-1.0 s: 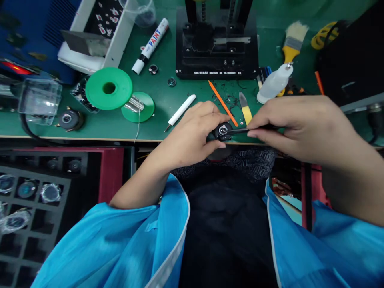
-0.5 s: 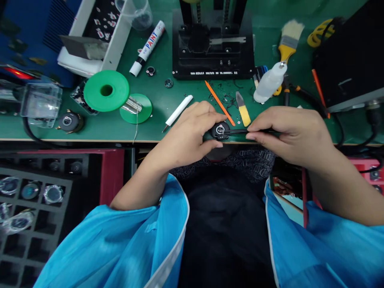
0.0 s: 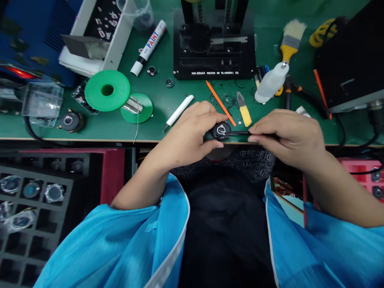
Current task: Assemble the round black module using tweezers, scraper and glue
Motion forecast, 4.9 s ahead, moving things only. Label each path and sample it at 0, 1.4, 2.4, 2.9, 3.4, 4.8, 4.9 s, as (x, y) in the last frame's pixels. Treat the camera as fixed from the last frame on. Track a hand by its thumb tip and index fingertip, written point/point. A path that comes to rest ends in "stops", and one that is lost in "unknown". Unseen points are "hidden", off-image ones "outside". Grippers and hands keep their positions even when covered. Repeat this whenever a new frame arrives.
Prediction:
right hand: (248, 138)/(247, 140) (250, 134)/(246, 140) (246, 133)/(258, 141) unknown

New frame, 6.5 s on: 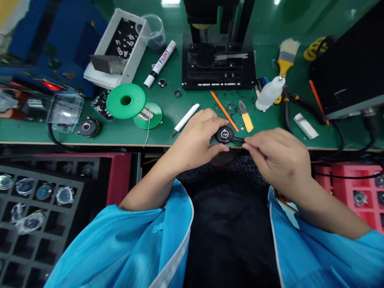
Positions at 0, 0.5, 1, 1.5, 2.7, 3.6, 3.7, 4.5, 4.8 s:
black tweezers: (244, 141) (245, 138) (253, 141) (249, 138) (249, 140) (247, 141) (247, 141) (247, 139) (256, 126)
right hand: (247, 144)/(244, 148) (248, 142)/(245, 144) (249, 144)/(249, 141) (253, 141)/(248, 140) (249, 141)/(245, 143) (248, 141)/(243, 145) (248, 140)/(242, 144) (249, 140)/(244, 143) (258, 130)/(252, 132)

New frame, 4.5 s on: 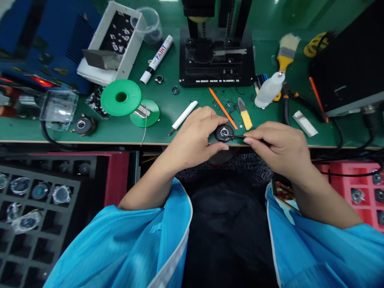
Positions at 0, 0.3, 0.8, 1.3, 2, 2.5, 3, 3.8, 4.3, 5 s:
black tweezers: (245, 137) (255, 123) (256, 131) (248, 139) (246, 138) (246, 138) (243, 138) (244, 139) (242, 136) (241, 132)
right hand: (248, 138)/(242, 141) (257, 128)/(250, 129) (254, 133)/(249, 133) (250, 140)/(247, 142) (250, 138)/(249, 142) (251, 139)/(249, 144) (250, 138)/(254, 148) (249, 142)/(246, 146) (252, 133)/(260, 146) unknown

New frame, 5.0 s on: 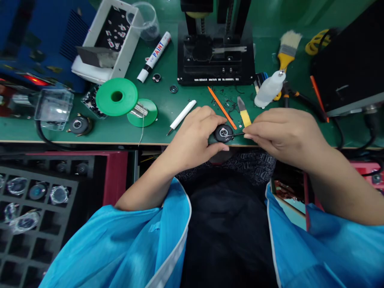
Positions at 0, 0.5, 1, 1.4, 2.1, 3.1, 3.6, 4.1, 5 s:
black tweezers: (240, 132) (239, 130) (247, 133) (248, 136) (249, 138) (247, 138) (248, 141) (249, 141) (251, 134)
left hand: (225, 146)/(227, 127) (225, 147)/(227, 127) (228, 148)/(222, 129) (230, 145)/(224, 130) (234, 148)/(221, 131) (232, 150)/(224, 132) (233, 149)/(224, 132) (232, 149)/(224, 132) (228, 146)/(226, 132)

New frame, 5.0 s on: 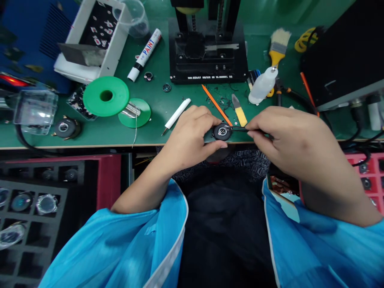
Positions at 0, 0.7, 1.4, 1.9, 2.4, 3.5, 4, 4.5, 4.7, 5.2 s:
black tweezers: (247, 130) (249, 132) (261, 114) (244, 101) (243, 97) stops
yellow-handled scraper blade: (239, 111) (239, 111) (239, 111) (239, 109) (241, 114) (249, 123) (248, 110) (240, 114) (237, 114) (236, 114)
right hand: (254, 131)/(251, 138) (255, 134)/(246, 137) (265, 121)/(254, 115) (241, 115)/(243, 116) (248, 120)/(246, 121) (243, 122)/(233, 122) (238, 117)/(235, 119) (233, 121)/(234, 125) (231, 122)/(233, 126) (231, 120)/(236, 128)

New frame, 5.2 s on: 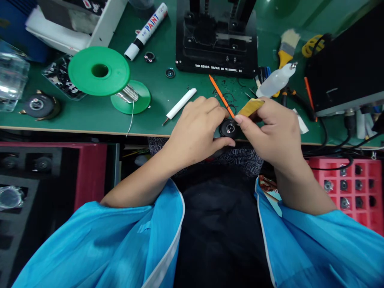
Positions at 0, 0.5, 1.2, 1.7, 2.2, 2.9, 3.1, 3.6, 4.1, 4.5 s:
yellow-handled scraper blade: (248, 110) (251, 108) (254, 108) (252, 105) (254, 108) (248, 108) (251, 107) (256, 109) stops
right hand: (239, 117)/(242, 125) (240, 111)/(239, 117) (238, 111)/(242, 117) (235, 109)/(240, 114) (240, 111)/(243, 119) (233, 116)/(244, 123) (234, 113)/(244, 120) (241, 111)/(244, 117) (240, 111)/(242, 118) (241, 116)/(239, 121)

